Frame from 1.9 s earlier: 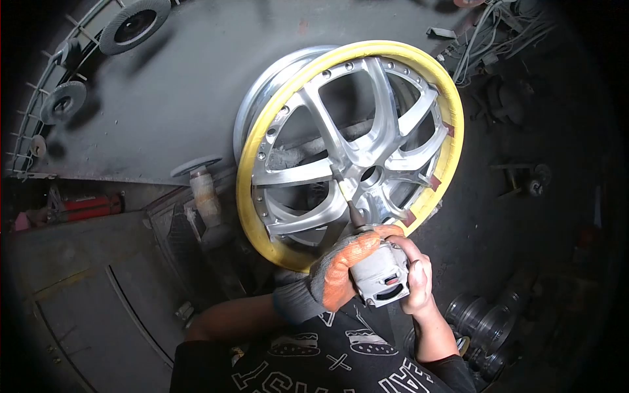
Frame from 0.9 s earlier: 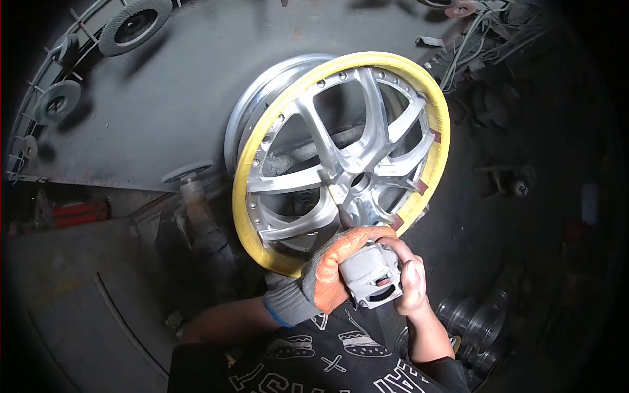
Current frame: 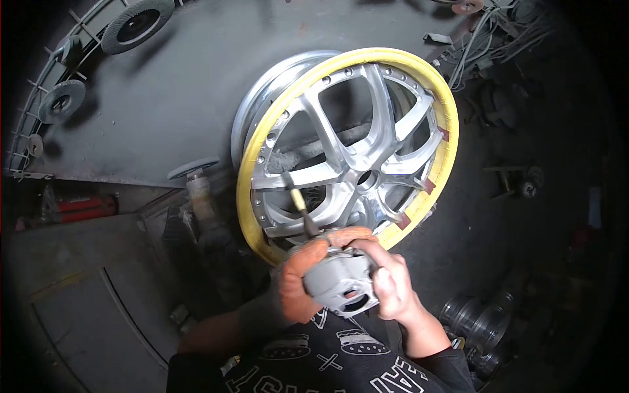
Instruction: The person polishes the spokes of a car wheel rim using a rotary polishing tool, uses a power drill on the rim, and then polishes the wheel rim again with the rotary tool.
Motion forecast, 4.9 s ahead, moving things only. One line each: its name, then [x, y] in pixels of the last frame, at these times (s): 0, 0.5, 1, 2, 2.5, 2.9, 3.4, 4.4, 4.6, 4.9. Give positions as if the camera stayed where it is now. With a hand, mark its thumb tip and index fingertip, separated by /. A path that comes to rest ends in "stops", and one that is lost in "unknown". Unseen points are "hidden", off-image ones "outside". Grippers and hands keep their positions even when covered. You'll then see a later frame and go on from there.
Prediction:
grey rotary polishing tool: [334, 273] [383, 257] [333, 274] [374, 268] [306, 284] [359, 276] [369, 270] [376, 266] [374, 266] [332, 279]
left hand: [314, 240]/[363, 234] [376, 225]/[405, 223] [318, 243]/[362, 232] [372, 245]/[398, 235] [288, 262]/[337, 248] [356, 253]/[388, 240] [375, 255]/[392, 235] [370, 232]/[405, 231] [369, 229]/[403, 231] [323, 250]/[366, 244]
right hand: [371, 274]/[356, 243] [418, 251]/[393, 230] [372, 269]/[355, 243] [407, 270]/[385, 244] [334, 289]/[325, 257] [390, 285]/[373, 254] [396, 277]/[379, 247] [408, 266]/[389, 239] [409, 262]/[389, 237] [369, 282]/[358, 250]

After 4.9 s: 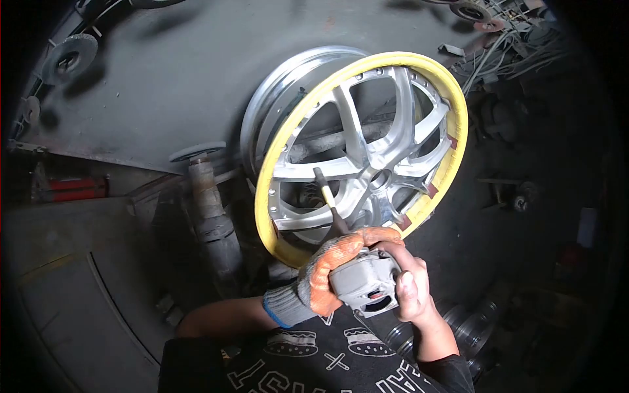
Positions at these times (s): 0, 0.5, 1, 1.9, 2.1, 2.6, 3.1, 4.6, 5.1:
grey rotary polishing tool: [359, 274] [314, 273] [396, 254] [310, 268] [318, 269] [403, 241] [368, 255] [357, 257] [322, 274]
left hand: [358, 244]/[397, 239] [305, 236]/[358, 239] [395, 224]/[422, 216] [300, 239]/[351, 225] [293, 217]/[366, 228] [389, 259]/[427, 217] [357, 293]/[396, 225] [339, 293]/[392, 229] [305, 308]/[340, 250]
right hand: [394, 277]/[379, 246] [346, 280]/[343, 248] [431, 250]/[408, 231] [344, 270]/[341, 240] [354, 271]/[347, 240] [453, 242]/[409, 229] [410, 255]/[385, 235] [396, 262]/[376, 237] [347, 273]/[341, 241]

